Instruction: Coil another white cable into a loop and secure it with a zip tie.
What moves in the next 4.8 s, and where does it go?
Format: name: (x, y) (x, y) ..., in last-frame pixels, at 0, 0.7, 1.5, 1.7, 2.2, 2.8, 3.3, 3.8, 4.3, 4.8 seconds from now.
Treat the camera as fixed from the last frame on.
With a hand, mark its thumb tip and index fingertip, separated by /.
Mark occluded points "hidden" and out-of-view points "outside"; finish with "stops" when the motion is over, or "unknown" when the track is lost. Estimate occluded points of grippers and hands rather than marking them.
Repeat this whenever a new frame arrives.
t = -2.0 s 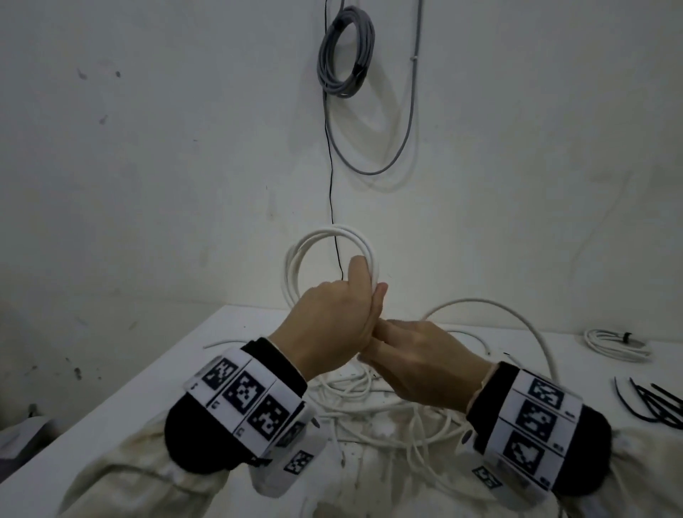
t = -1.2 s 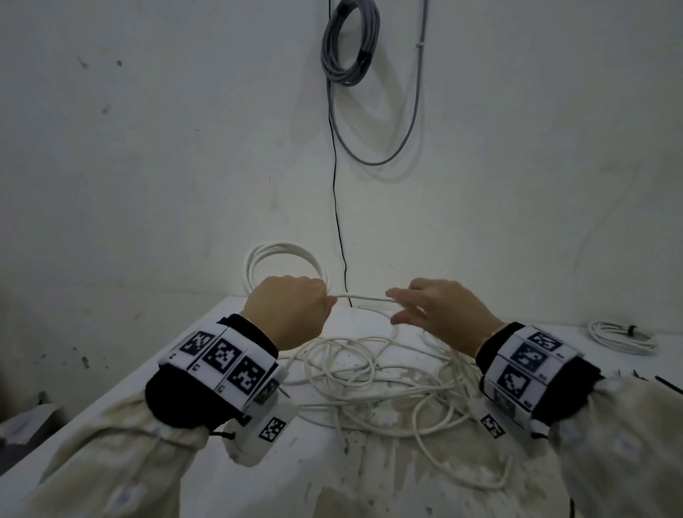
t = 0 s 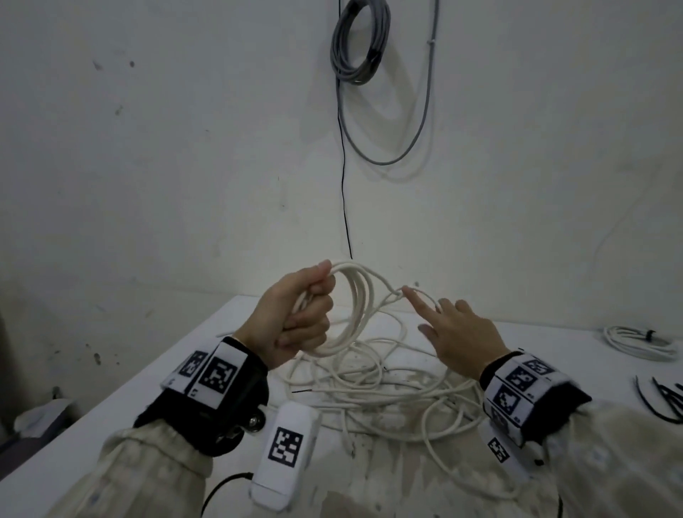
white cable coil: (336, 308) (318, 306) (297, 261) (305, 279) (316, 292) (328, 289) (287, 279) (303, 295) (282, 275) (332, 335)
left hand: (325, 260)/(313, 293) (315, 254)/(313, 279) (275, 206)/(257, 226) (289, 228)/(276, 247) (300, 246)/(305, 269) (314, 243)/(318, 269) (270, 230)/(255, 254) (285, 246)/(278, 267) (255, 220)/(238, 244) (319, 292)/(314, 317)
right hand: (426, 326)/(411, 280) (393, 316)/(384, 304) (437, 294)/(427, 288) (405, 326)/(387, 280) (409, 286)/(400, 287) (451, 319)/(437, 328) (458, 214)/(455, 225) (415, 299)/(409, 308) (418, 311)/(411, 318) (369, 321)/(351, 320)

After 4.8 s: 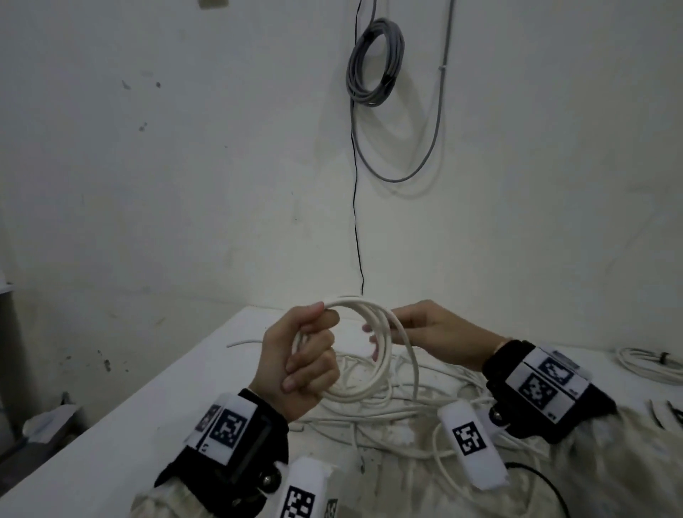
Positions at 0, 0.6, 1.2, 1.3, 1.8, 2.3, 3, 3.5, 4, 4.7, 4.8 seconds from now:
white cable coil: (347, 347) (355, 337) (333, 299) (328, 289) (326, 299) (345, 333) (308, 263) (326, 236) (319, 266) (384, 330) (391, 334)
left hand: (335, 306)/(331, 329) (346, 281)/(331, 307) (318, 249)/(318, 282) (299, 243)/(302, 281) (380, 287)/(369, 312) (410, 364)/(368, 358) (294, 220)/(304, 237) (304, 195)/(317, 222) (290, 218)/(288, 252) (371, 284)/(356, 317) (384, 295)/(361, 325)
right hand: (382, 335)/(364, 333) (391, 315)/(388, 356) (379, 374)/(356, 372) (388, 373)/(374, 366) (383, 372)/(357, 374) (447, 303)/(435, 305) (453, 356)/(419, 320) (410, 337)/(429, 332) (406, 367)/(392, 351) (416, 282)/(402, 287) (433, 274)/(416, 276)

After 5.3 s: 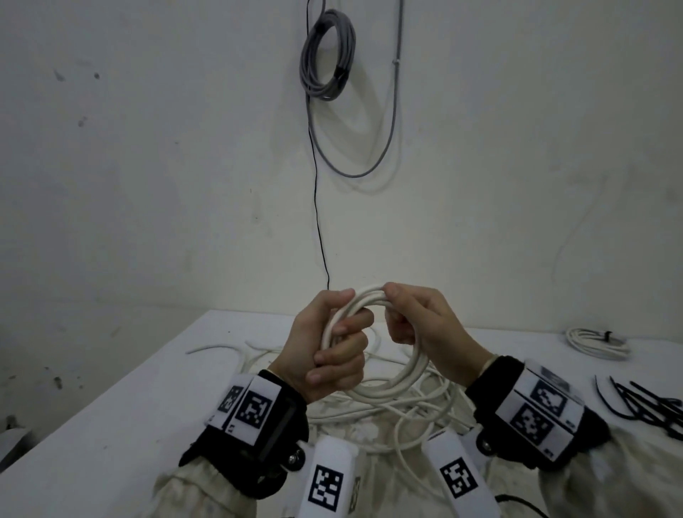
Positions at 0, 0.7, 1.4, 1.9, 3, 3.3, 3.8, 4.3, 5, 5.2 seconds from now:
white cable coil: (376, 345) (391, 325) (313, 278) (281, 260) (343, 322) (322, 306) (333, 318) (334, 312) (263, 255) (243, 250)
left hand: (367, 293)/(346, 329) (353, 282)/(375, 314) (260, 234)/(283, 256) (329, 254)/(321, 251) (331, 271)/(321, 309) (292, 255)/(304, 291) (292, 261)/(295, 318) (292, 244)/(287, 294) (198, 210)/(221, 258) (226, 200)/(229, 234)
right hand: (384, 285)/(400, 325) (391, 266)/(422, 308) (387, 327)/(395, 342) (334, 342)/(320, 338) (362, 321)/(375, 281) (364, 319)/(350, 324) (373, 333)/(351, 319) (383, 316)/(378, 339) (369, 383)/(350, 360) (353, 406)/(333, 376)

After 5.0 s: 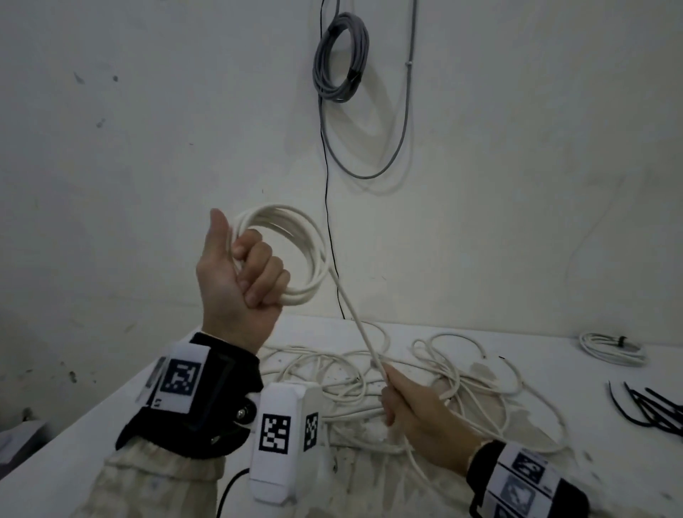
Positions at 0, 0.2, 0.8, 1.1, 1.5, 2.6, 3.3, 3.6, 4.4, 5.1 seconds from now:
white cable coil: (280, 254) (260, 249) (275, 296) (336, 339) (366, 347) (372, 341) (317, 307) (334, 307) (409, 360) (450, 388)
left hand: (219, 210)/(241, 257) (247, 200)/(249, 233) (340, 296)/(323, 307) (368, 299)/(352, 363) (342, 268)/(364, 320) (361, 307)/(373, 322) (284, 283)/(289, 292) (305, 284)/(321, 291) (343, 303)/(381, 342) (436, 330)/(438, 369)
right hand: (381, 383)/(362, 359) (366, 405)/(345, 375) (410, 305)/(404, 310) (413, 285)/(412, 287) (394, 275)/(387, 300) (388, 313)/(387, 314) (363, 377)/(355, 370) (367, 333)/(368, 341) (436, 302)/(414, 325) (468, 385)/(443, 333)

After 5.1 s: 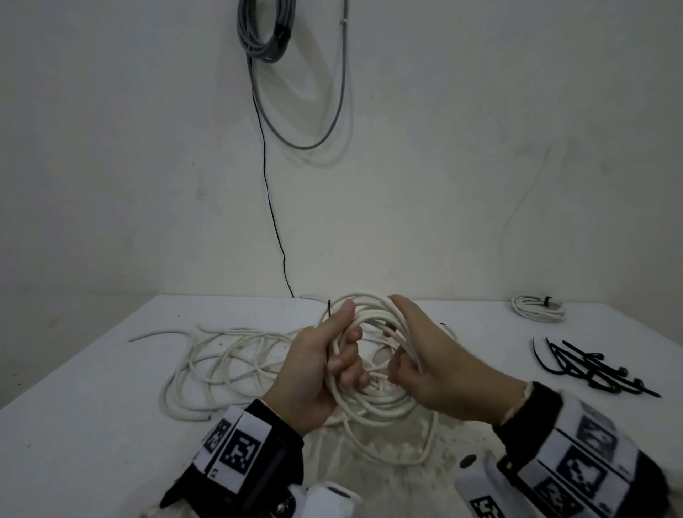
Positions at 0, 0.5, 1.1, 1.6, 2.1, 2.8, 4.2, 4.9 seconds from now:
white cable coil: (370, 358) (365, 357) (390, 416) (382, 417) (377, 390) (389, 403) (389, 338) (394, 337)
left hand: (353, 301)/(355, 340) (351, 297)/(347, 337) (354, 296)/(375, 376) (365, 315)/(357, 371) (356, 293)/(369, 362) (365, 288)/(378, 350) (383, 295)/(396, 303) (394, 295)/(404, 294)
right hand: (391, 353)/(369, 304) (385, 336)/(383, 334) (388, 361)/(346, 337) (361, 355)/(338, 351) (374, 334)/(381, 339) (384, 342)/(373, 318) (393, 308)/(388, 282) (397, 321)/(399, 295)

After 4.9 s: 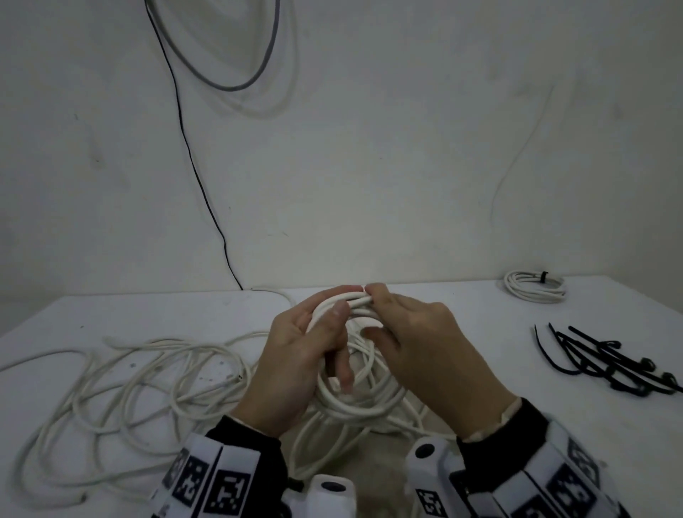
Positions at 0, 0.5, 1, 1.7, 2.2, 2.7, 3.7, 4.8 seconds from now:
white cable coil: (357, 358) (367, 334) (349, 342) (360, 352) (352, 343) (366, 361) (365, 371) (351, 378)
black zip tie: (547, 357) (547, 357) (547, 357) (547, 357) (547, 357) (547, 357) (449, 302) (373, 298)
left hand: (353, 296)/(371, 291) (363, 304)/(365, 323) (309, 278)/(300, 344) (346, 284)/(357, 260) (333, 291)/(344, 273) (348, 300)/(359, 293) (353, 306)/(367, 299) (349, 309)/(359, 303)
right hand: (363, 329)/(364, 290) (392, 293)/(392, 280) (363, 303)/(369, 270) (371, 304)/(370, 276) (365, 301)/(368, 273) (408, 277)/(404, 263) (454, 277)/(452, 273) (375, 287)/(381, 245)

